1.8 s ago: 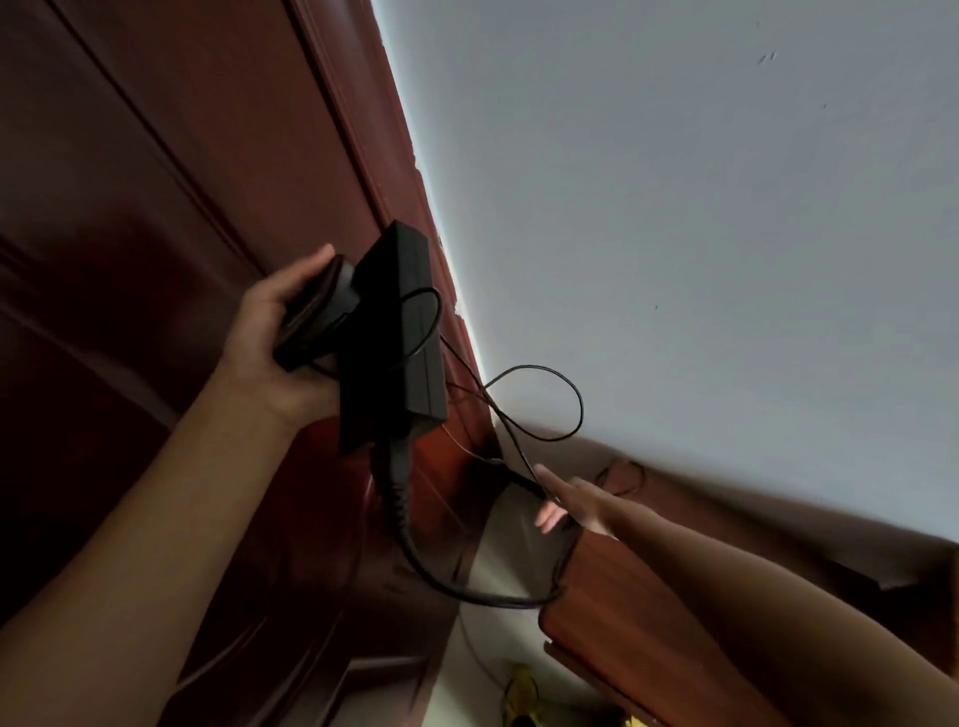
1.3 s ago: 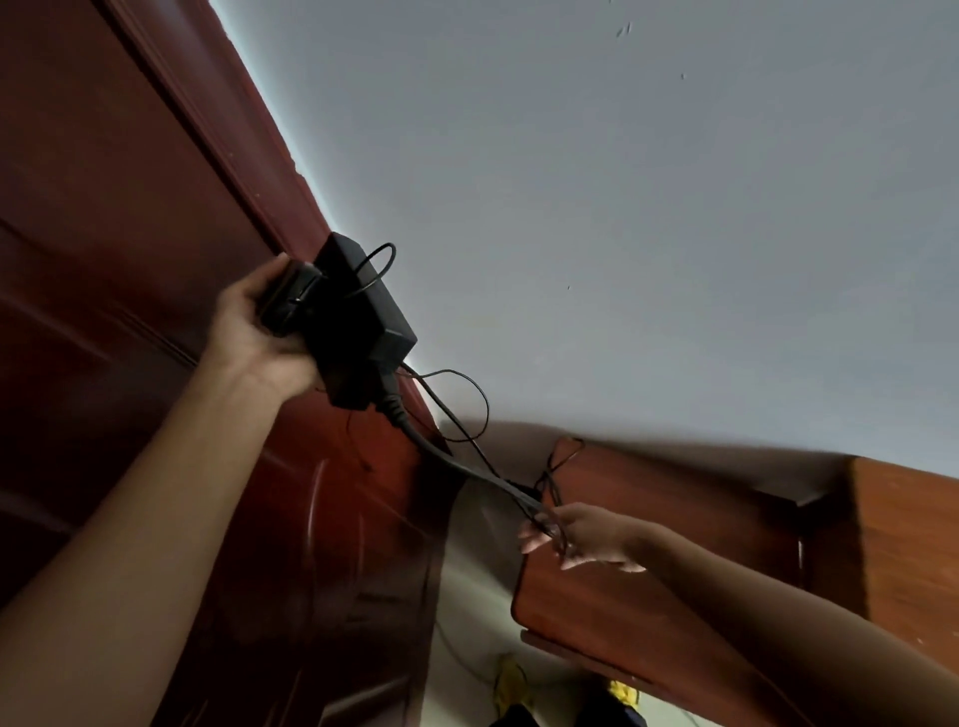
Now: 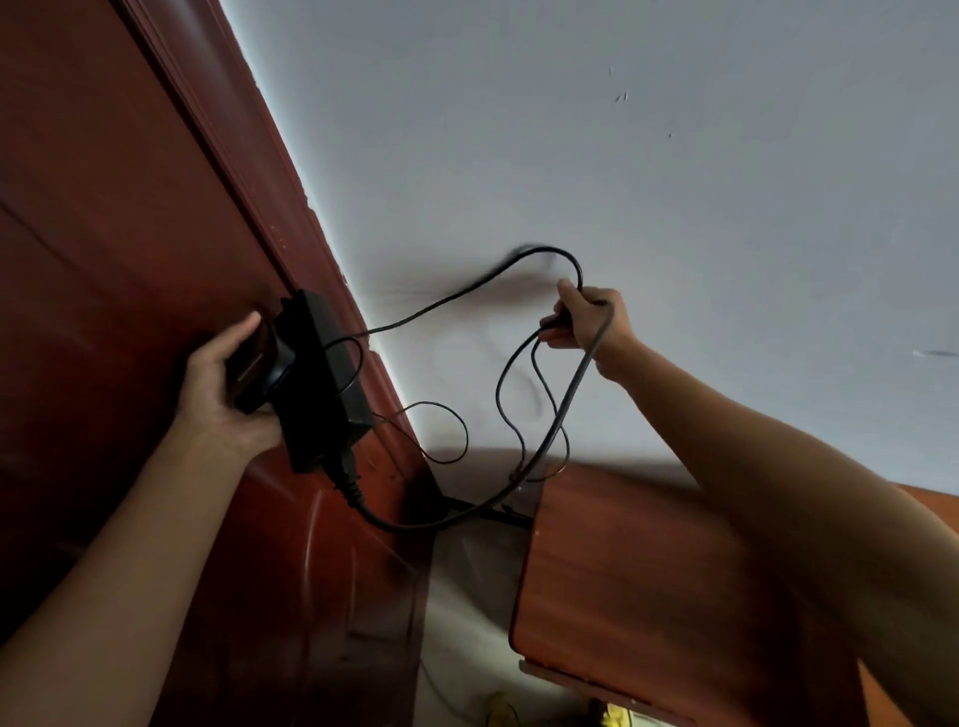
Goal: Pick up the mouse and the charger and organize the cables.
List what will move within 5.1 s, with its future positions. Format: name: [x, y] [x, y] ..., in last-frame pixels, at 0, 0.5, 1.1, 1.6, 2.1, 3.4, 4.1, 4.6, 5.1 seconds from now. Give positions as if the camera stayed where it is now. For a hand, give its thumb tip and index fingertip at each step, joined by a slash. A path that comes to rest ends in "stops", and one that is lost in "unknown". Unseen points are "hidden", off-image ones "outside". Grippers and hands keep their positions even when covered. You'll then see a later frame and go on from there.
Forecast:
black laptop charger with cables: [321, 382] [411, 396] [700, 553] [814, 622] [743, 410] outside outside hidden hidden
black wired mouse: [259, 366] [356, 379] [651, 517] [728, 553] [574, 299] outside hidden hidden hidden
left hand: [268, 310]/[296, 319] [369, 333]/[379, 353] [731, 469]/[783, 516] [827, 505]/[857, 539] [699, 169]/[767, 250] outside unknown
right hand: [561, 284]/[557, 316] [700, 147]/[699, 191] [952, 357]/[941, 390] [827, 697]/[825, 691] [516, 586]/[544, 533] outside unknown

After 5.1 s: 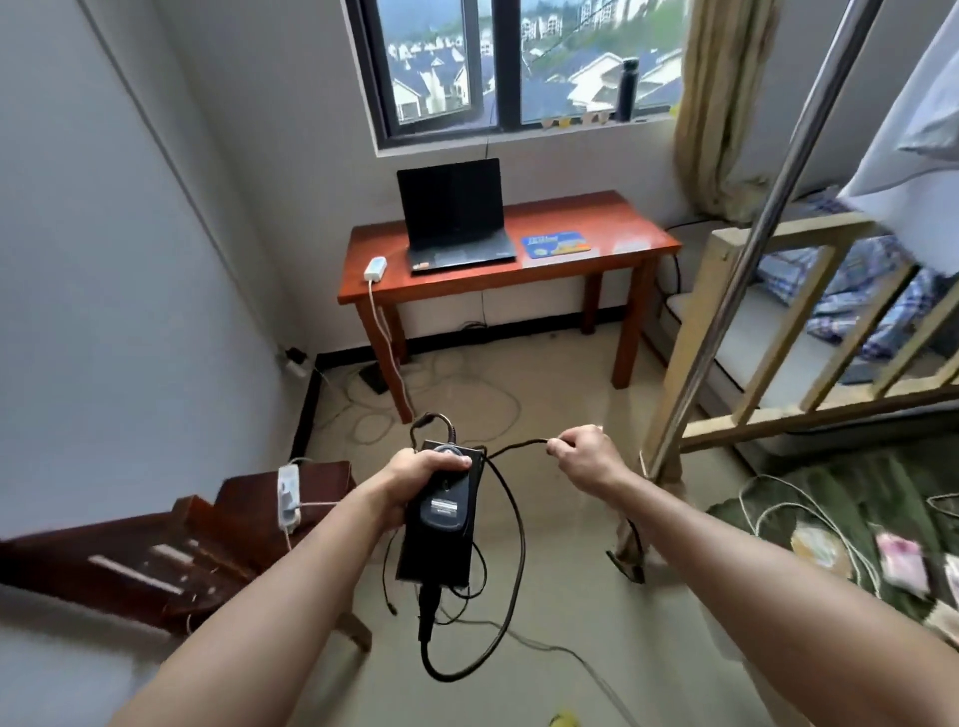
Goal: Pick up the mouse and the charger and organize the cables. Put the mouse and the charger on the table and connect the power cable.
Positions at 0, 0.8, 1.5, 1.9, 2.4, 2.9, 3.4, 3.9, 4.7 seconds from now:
black laptop charger with cables: [437, 546] [468, 240] [530, 173] [544, 188] [562, 217] [564, 222] [557, 217] stops
black wired mouse: [447, 493] [480, 206] [542, 146] [552, 171] [569, 204] [568, 215] [568, 219] [565, 231] [497, 223]
left hand: [474, 469]/[465, 474] [499, 201]/[487, 202] [557, 142]/[543, 149] [565, 166]/[550, 171] [579, 199]/[561, 204] [575, 208]/[559, 214] [523, 225]/[522, 226] [509, 232]/[515, 234] [433, 221]/[433, 217]
right hand: [550, 443]/[558, 468] [543, 208]/[548, 213] [582, 119]/[583, 128] [594, 145]/[587, 144] [606, 197]/[602, 197] [602, 206]/[599, 208] [559, 201]/[567, 211] [552, 222]/[562, 224] [487, 213]/[492, 219]

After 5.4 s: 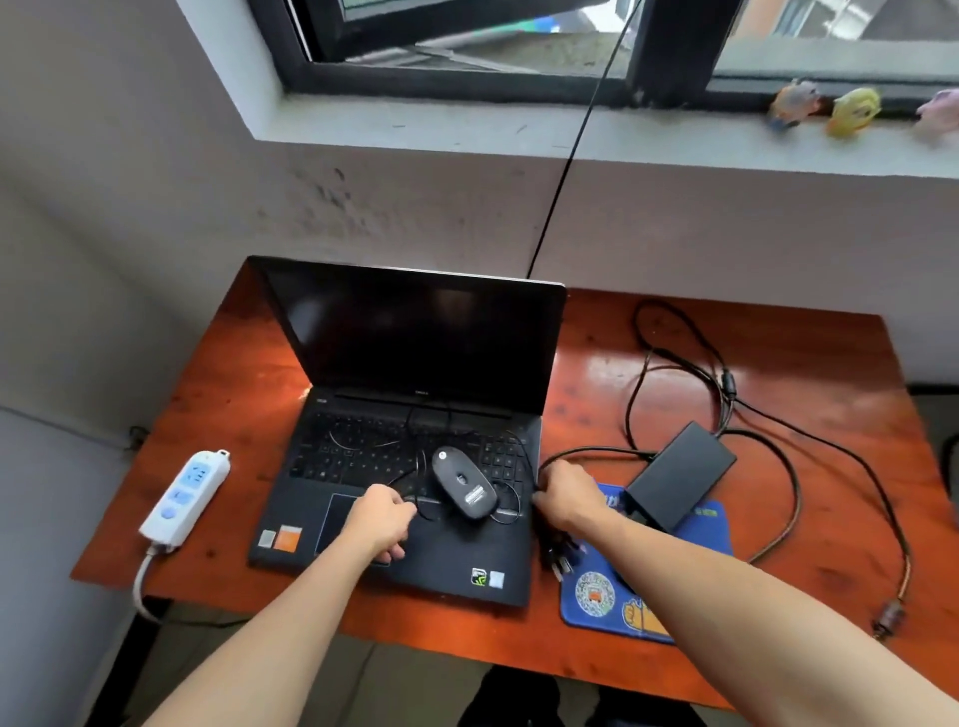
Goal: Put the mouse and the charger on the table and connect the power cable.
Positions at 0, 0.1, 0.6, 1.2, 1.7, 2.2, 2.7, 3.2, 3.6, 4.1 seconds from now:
black laptop charger with cables: [679, 477] [679, 477] [679, 477] [684, 472] [730, 423] [881, 283] outside [879, 325] [846, 303] [859, 302]
left hand: [405, 512]/[407, 522] [395, 508]/[396, 521] [391, 455]/[389, 460] [679, 526]/[635, 480] [721, 482]/[692, 423] [689, 386]/[713, 382] [629, 238]/[633, 277] [668, 149]/[688, 157] [763, 256]/[737, 293] [714, 173]/[737, 170]
right hand: [539, 499]/[542, 498] [530, 459]/[528, 463] [548, 425]/[536, 414] [811, 551]/[821, 533] [781, 414]/[765, 440] [957, 267]/[932, 278] outside [894, 329]/[880, 345] [914, 324]/[902, 329] [930, 333]/[923, 339]

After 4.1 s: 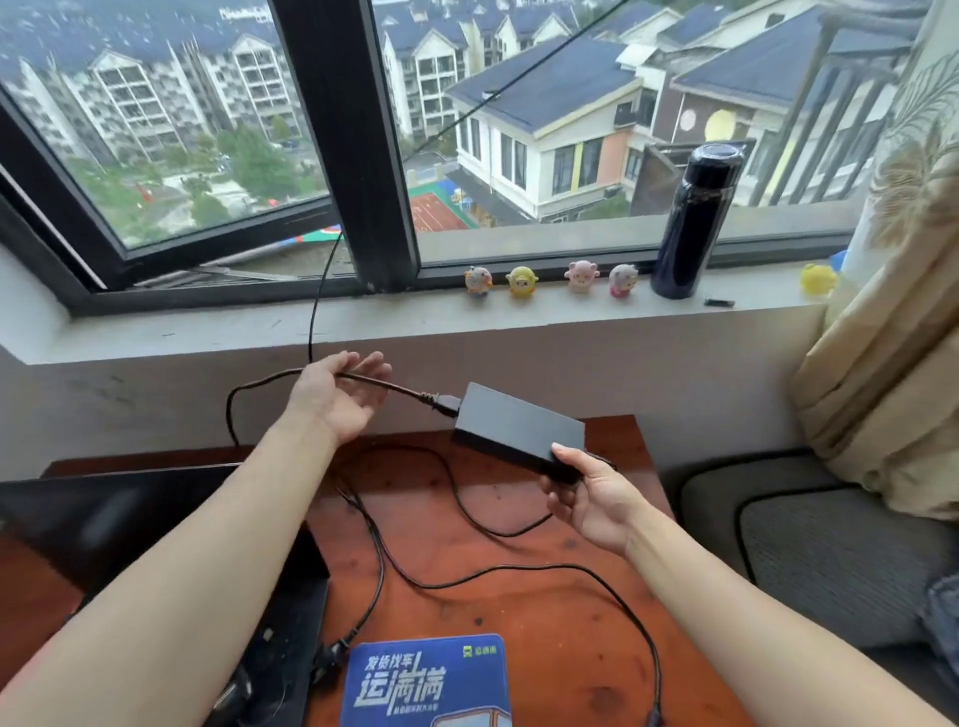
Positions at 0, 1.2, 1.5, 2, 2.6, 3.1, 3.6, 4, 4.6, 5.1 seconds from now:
black laptop charger with cables: [518, 430] [481, 444] [491, 439] [485, 433] [480, 442] [438, 457] [341, 481] [166, 352] [140, 491] outside
left hand: [354, 359]/[357, 359] [316, 402]/[318, 410] [377, 455]/[383, 460] [414, 551]/[417, 551] [367, 443]/[367, 464] [138, 373]/[153, 386] [105, 418]/[108, 416] outside/[4, 408] outside outside
right hand: [546, 453]/[547, 458] [494, 449]/[501, 453] [506, 466]/[517, 469] [518, 599]/[527, 608] [504, 454]/[509, 456] [479, 455]/[482, 496] [264, 301]/[253, 328] [144, 326]/[137, 343] outside outside

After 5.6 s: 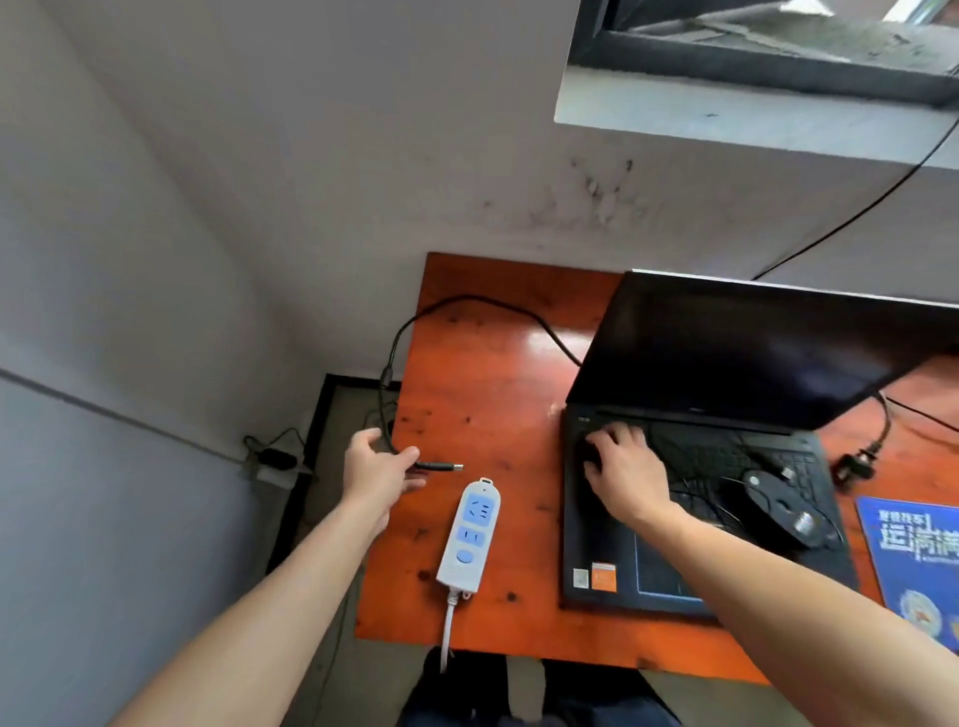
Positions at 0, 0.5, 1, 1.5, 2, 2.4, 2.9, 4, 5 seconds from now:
black laptop charger with cables: [393, 360] [390, 366] [401, 374] [402, 375] [399, 374] [409, 351] [418, 345] [926, 325] [926, 325]
left hand: [412, 447]/[388, 433] [474, 443]/[468, 440] [529, 426]/[528, 425] [525, 424]/[526, 431] [516, 436]/[519, 438] [524, 410]/[528, 417] [532, 413]/[533, 421] [697, 477]/[694, 467] [916, 452]/[862, 415]
right hand: [590, 469]/[593, 446] [571, 474]/[585, 433] [571, 470]/[588, 417] [567, 470]/[590, 423] [567, 470]/[590, 423] [567, 471]/[590, 424] [567, 472]/[590, 425] [798, 487]/[784, 482] outside

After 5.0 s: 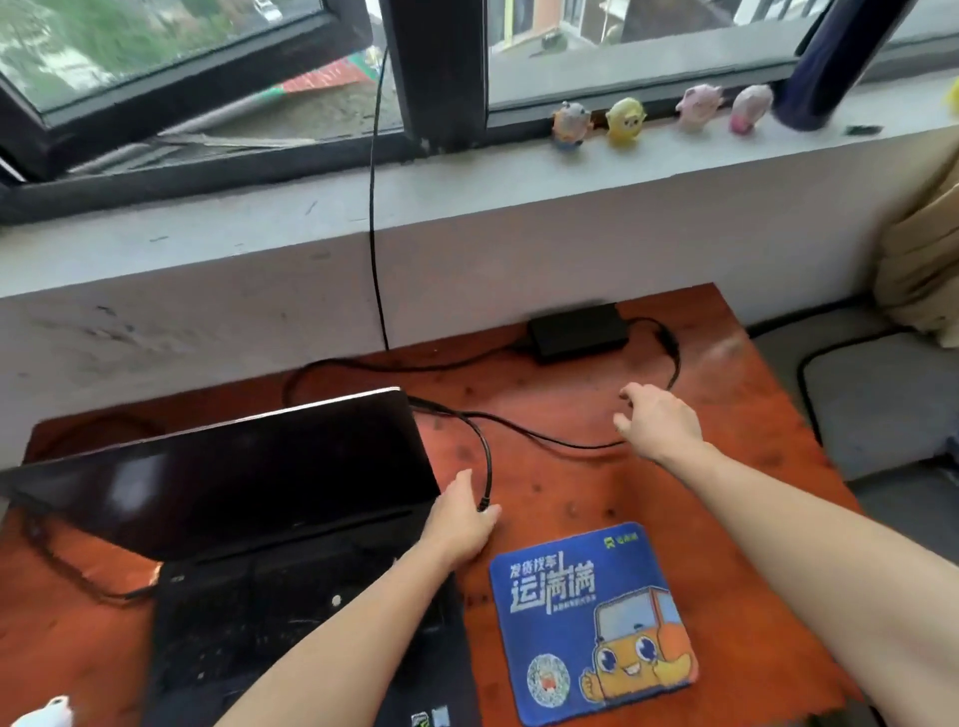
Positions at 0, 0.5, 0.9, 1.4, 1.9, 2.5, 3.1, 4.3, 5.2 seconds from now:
black laptop charger with cables: [578, 333] [565, 340] [598, 359] [674, 336] [859, 311] [680, 321] [488, 348] [386, 376] [341, 381]
left hand: [499, 506]/[470, 471] [495, 531]/[502, 530] [506, 505]/[496, 485] [514, 372]/[485, 329] [396, 224]/[391, 189] outside outside/[8, 249] [87, 287]/[110, 305] outside
right hand: [615, 412]/[622, 393] [584, 365]/[574, 318] [600, 364]/[603, 331] [709, 267]/[642, 332] outside/[811, 296] [661, 294]/[684, 303] [454, 358]/[455, 316] [238, 360]/[239, 332] [137, 325]/[173, 346]

